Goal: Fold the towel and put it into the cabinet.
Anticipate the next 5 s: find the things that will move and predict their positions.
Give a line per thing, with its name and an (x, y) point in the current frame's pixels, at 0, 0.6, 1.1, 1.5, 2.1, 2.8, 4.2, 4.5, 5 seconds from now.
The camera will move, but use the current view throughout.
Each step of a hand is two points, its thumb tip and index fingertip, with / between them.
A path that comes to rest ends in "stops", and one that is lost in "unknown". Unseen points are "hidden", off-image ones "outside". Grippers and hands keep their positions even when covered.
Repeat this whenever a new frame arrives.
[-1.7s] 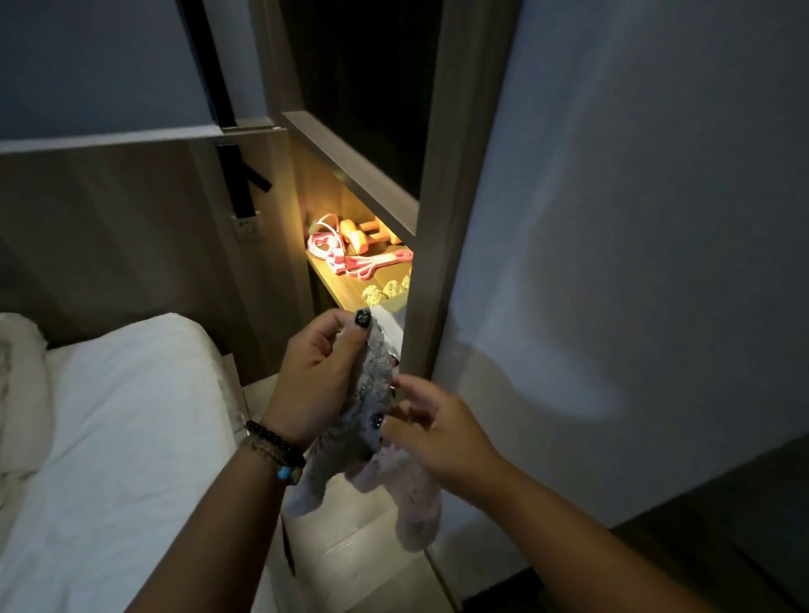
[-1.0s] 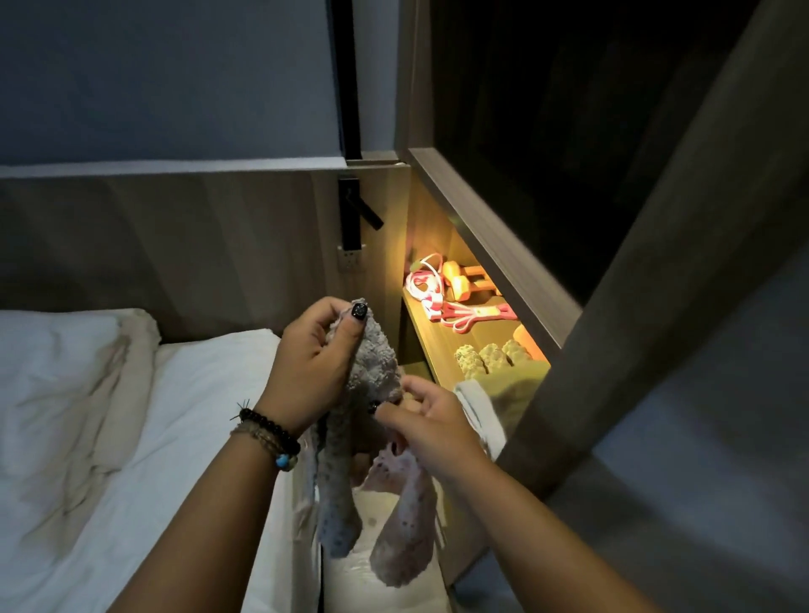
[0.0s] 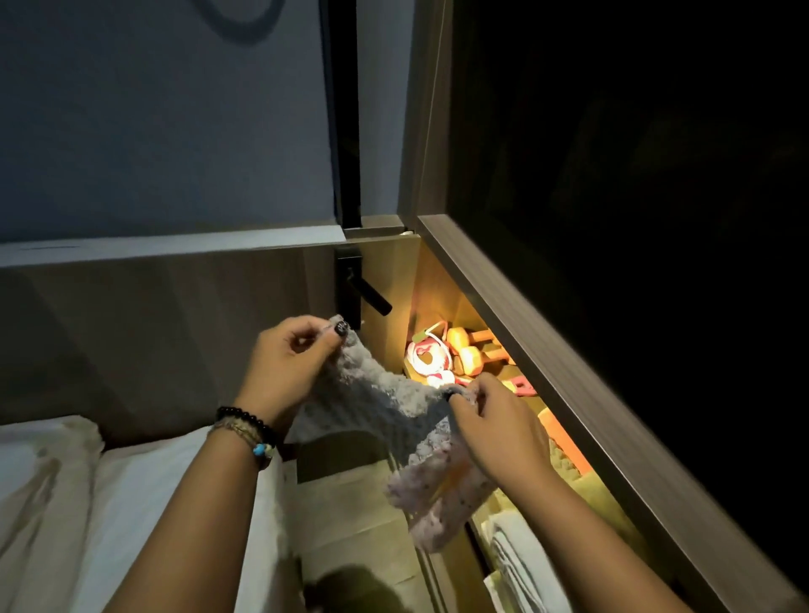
gray fluffy towel: (379, 398) (436, 351) (436, 322) (447, 395) (368, 471) (387, 496) (408, 388) (410, 394) (433, 451)
pink dotted cloth: (440, 495) (448, 445) (466, 407) (451, 467) (325, 532) (367, 565) (435, 404) stops
left hand: (337, 330)/(344, 335) (421, 277)/(427, 280) (453, 262)/(455, 264) (464, 343)/(464, 348) (368, 476)/(380, 475) (389, 448)/(394, 454) (421, 366)/(418, 365) (416, 367)/(422, 372) (449, 391)/(450, 398)
right hand: (454, 393)/(465, 406) (467, 339)/(453, 330) (461, 321)/(440, 304) (470, 390)/(456, 382) (382, 455)/(367, 441) (431, 513)/(434, 497) (499, 386)/(515, 373) (444, 378)/(441, 375) (470, 451)/(462, 462)

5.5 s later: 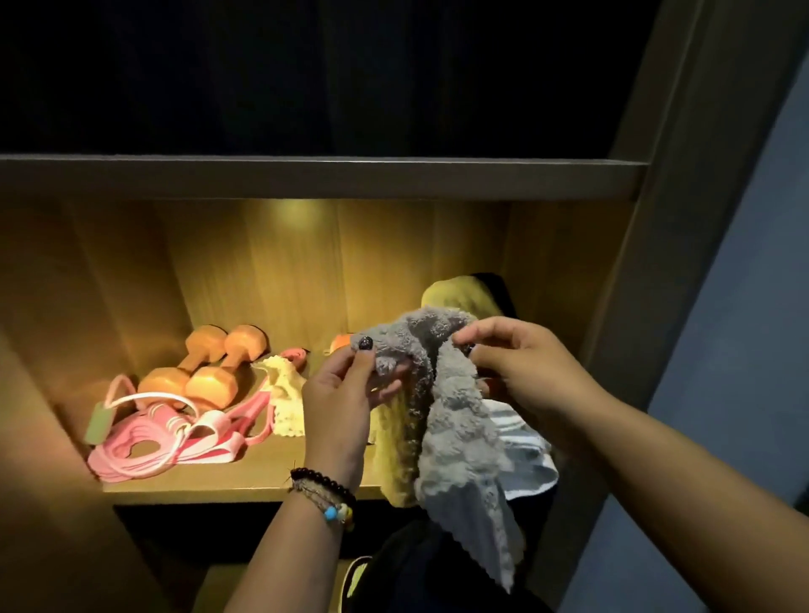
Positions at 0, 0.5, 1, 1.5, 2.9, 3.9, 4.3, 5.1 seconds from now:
gray fluffy towel: (442, 417) (347, 397) (273, 394) (248, 373) (312, 365) (331, 408) (312, 406) (351, 401)
left hand: (369, 350)/(389, 347) (363, 439)/(295, 362) (262, 385)/(239, 341) (229, 316)/(238, 321) (273, 328)/(270, 301) (291, 338)/(291, 330) (289, 321)/(276, 310) (297, 352)/(304, 337)
right hand: (474, 355)/(454, 345) (353, 353)/(346, 342) (265, 320)/(299, 328) (294, 326)/(314, 326) (326, 304)/(331, 303) (381, 342)/(379, 339) (379, 366)/(346, 350) (388, 319)/(394, 331)

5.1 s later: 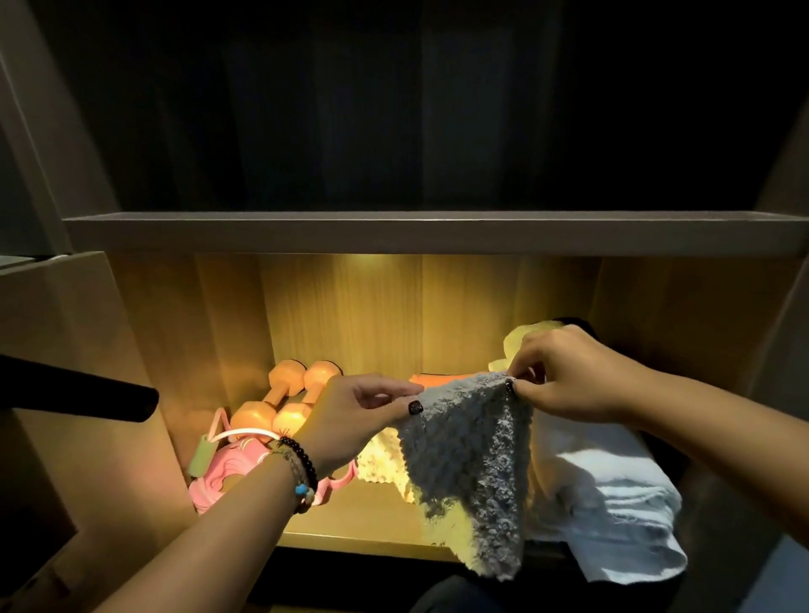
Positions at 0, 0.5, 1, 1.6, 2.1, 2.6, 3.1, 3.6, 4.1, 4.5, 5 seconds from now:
gray fluffy towel: (470, 461) (467, 476) (450, 477) (445, 519) (409, 464) (420, 515) outside outside outside outside outside
left hand: (413, 404)/(419, 389) (411, 409)/(421, 399) (392, 397)/(395, 383) (385, 451)/(381, 451) (358, 367)/(357, 368) (352, 508)/(355, 504) outside outside outside outside outside
right hand: (508, 375)/(511, 386) (500, 381)/(498, 386) (499, 396)/(497, 397) (496, 443)/(492, 455) (475, 386)/(466, 387) (479, 514)/(474, 510) outside outside outside outside outside

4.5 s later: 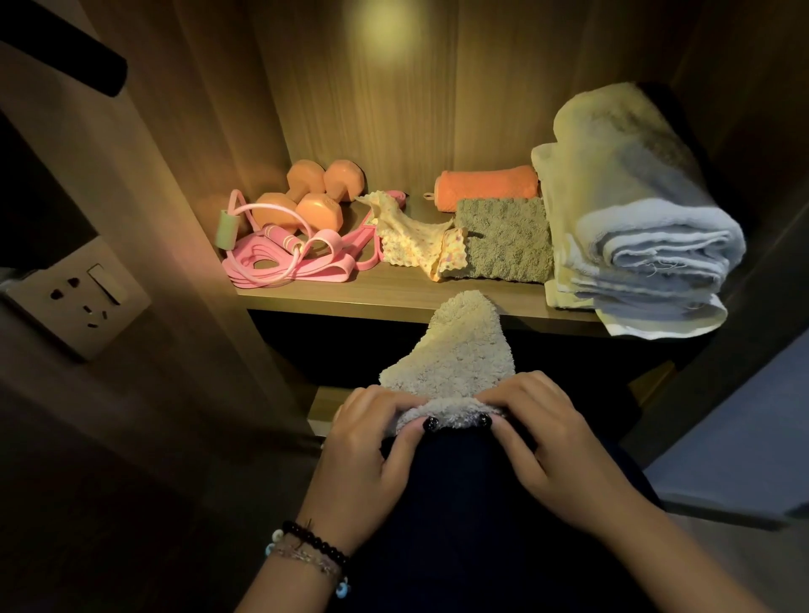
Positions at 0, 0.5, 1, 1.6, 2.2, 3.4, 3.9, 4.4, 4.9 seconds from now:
gray fluffy towel: (451, 369) (452, 389) (454, 386) (451, 393) (446, 379) (449, 386) stops
left hand: (422, 416)/(427, 405) (428, 410)/(409, 405) (412, 430)/(444, 417) (418, 428)/(429, 408) (409, 398)/(421, 390) (421, 379)/(418, 382) (427, 419)/(434, 379) (421, 365)/(409, 389) (419, 363)/(394, 398)
right hand: (490, 414)/(476, 405) (484, 415)/(481, 417) (493, 429)/(473, 422) (497, 441)/(473, 422) (480, 395)/(475, 386) (485, 412)/(466, 393) (487, 412)/(469, 368) (490, 369)/(493, 347) (493, 352)/(496, 368)

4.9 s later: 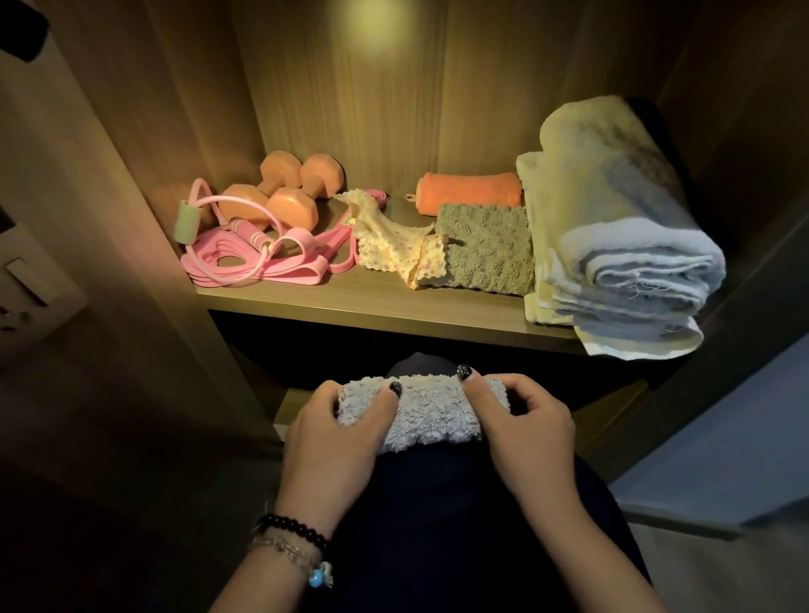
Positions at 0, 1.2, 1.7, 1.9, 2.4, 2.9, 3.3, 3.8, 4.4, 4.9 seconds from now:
gray fluffy towel: (423, 411) (456, 285) (471, 277) (468, 286) (462, 284) (457, 272) (568, 275) stops
pink dotted cloth: (394, 245) (394, 245) (394, 245) (392, 237) (376, 224) (369, 211) (374, 258) (442, 296) (408, 315) (477, 313)
left hand: (389, 383)/(360, 419) (440, 303)/(431, 276) (451, 279)/(446, 263) (407, 281)/(412, 240) (359, 228)/(363, 233) (347, 205)/(350, 206) (355, 100)/(347, 106) (461, 118)/(470, 142) (451, 139)/(444, 160) (433, 253)/(408, 249)
right hand: (469, 373)/(471, 390) (495, 293)/(515, 287) (473, 336)/(472, 291) (478, 343)/(470, 294) (474, 328)/(472, 298) (462, 334)/(469, 267) (444, 177)/(437, 156) (506, 103)/(477, 118) (478, 211)/(467, 124) (580, 205)/(592, 221)

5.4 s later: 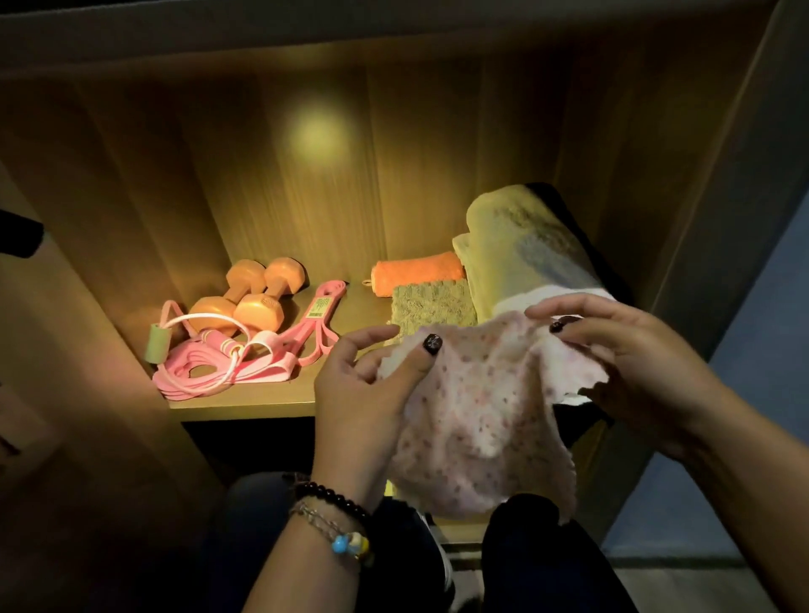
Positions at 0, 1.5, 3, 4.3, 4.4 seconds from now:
pink dotted cloth: (483, 411) (464, 520) (364, 347) (362, 487) (362, 502)
left hand: (436, 349)/(404, 331) (471, 454)/(466, 395) (291, 283)/(296, 276) (291, 528)/(300, 527) (291, 532)/(299, 529)
right hand: (553, 336)/(525, 319) (475, 412)/(484, 426) (371, 268)/(390, 277) (417, 537)/(411, 529) (414, 552)/(414, 544)

